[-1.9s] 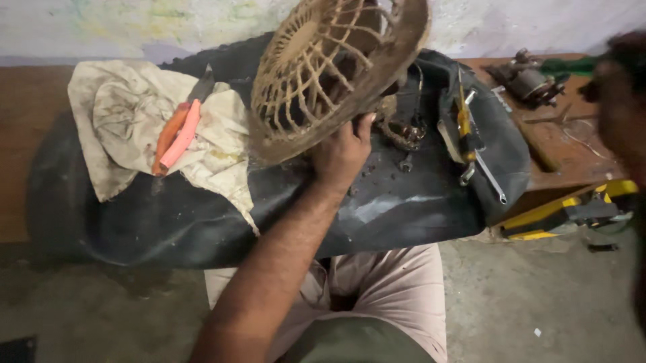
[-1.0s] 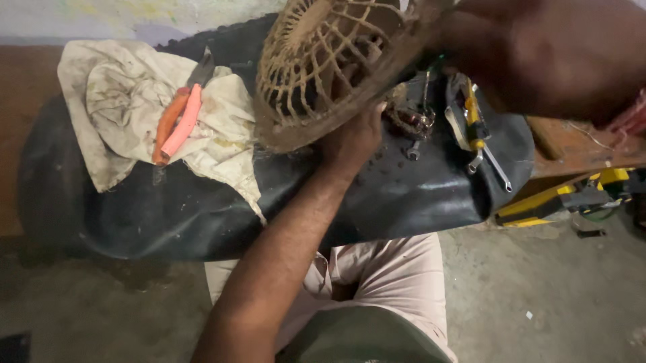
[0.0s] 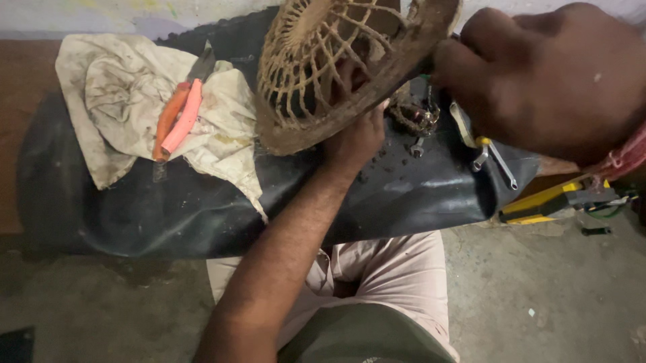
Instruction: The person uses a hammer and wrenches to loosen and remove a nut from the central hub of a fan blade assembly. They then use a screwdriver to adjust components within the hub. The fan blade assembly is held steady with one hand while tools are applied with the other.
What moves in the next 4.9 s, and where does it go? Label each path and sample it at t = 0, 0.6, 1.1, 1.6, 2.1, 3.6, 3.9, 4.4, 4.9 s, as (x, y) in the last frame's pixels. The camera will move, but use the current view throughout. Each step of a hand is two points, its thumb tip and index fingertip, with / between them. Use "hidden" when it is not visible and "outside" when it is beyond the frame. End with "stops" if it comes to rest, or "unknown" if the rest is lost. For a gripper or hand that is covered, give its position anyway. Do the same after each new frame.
green-handled screwdriver: (428, 67) (424, 71) (433, 72) (419, 110) (426, 56) hidden (415, 72) (442, 100) (411, 65)
left hand: (384, 98)/(374, 75) (384, 99)/(372, 76) (382, 96)/(365, 71) (381, 93)/(355, 62) (388, 95)/(364, 58) (381, 99)/(356, 62) (378, 103)/(353, 69) (381, 97)/(358, 64) (382, 97)/(355, 63)
right hand: (467, 79)/(452, 49) (429, 62)/(405, 38) (434, 82)/(444, 52) (426, 126)/(428, 109) (457, 90)/(450, 72) (474, 90)/(442, 65) (462, 111)/(446, 78) (455, 118)/(456, 111) (470, 92)/(439, 76)

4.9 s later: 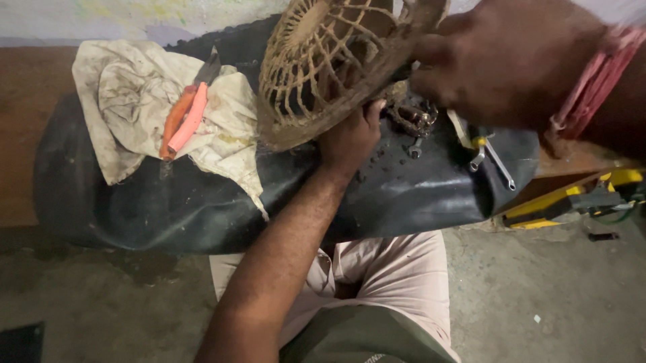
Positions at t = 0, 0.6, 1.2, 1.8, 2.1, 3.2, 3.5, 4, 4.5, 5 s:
dusty brown fan assembly with grille: (345, 61) (342, 67) (346, 61) (345, 61) (345, 66) (346, 67) (347, 64) (344, 63) (341, 67) (334, 67)
green-handled screwdriver: (410, 69) (400, 85) (391, 101) (423, 77) hidden hidden (424, 74) (435, 84) (463, 116) (430, 122)
left hand: (383, 101)/(356, 68) (384, 108)/(359, 71) (382, 97)/(361, 62) (383, 99)/(357, 67) (378, 101)/(359, 66) (384, 102)/(360, 70) (381, 103)/(357, 68) (377, 103)/(355, 71) (376, 109)/(366, 78) (369, 107)/(356, 75)
right hand: (467, 94)/(437, 79) (478, 88)/(429, 76) (389, 129)/(390, 93) (432, 108)/(439, 90) (415, 115)/(435, 105) (467, 95)/(431, 74) (460, 110)/(452, 85) (449, 106)/(443, 96) (490, 136)/(488, 116) (436, 140)/(445, 132)

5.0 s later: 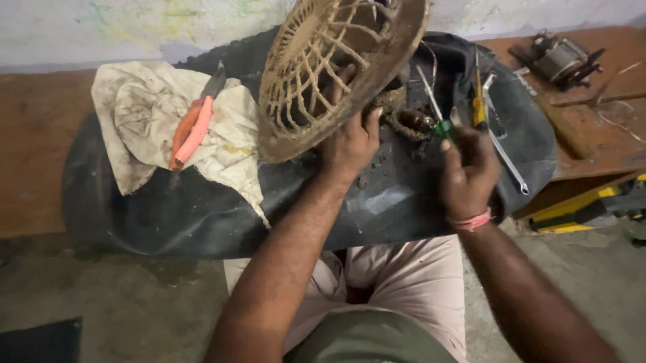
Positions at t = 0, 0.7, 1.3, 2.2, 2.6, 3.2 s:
dusty brown fan assembly with grille: (341, 73) (344, 73) (349, 70) (368, 65) (368, 69) (365, 64)
green-handled screwdriver: (442, 123) (438, 128) (449, 129) (447, 63) (445, 75) (448, 79)
left hand: (379, 110)/(363, 79) (388, 115)/(365, 82) (390, 108)/(373, 79) (411, 97)/(386, 60) stops
right hand: (449, 141)/(459, 133) (448, 148)/(456, 135) (459, 149)/(466, 137) (503, 85)/(468, 69) (511, 107)/(482, 86) (489, 118)/(476, 98)

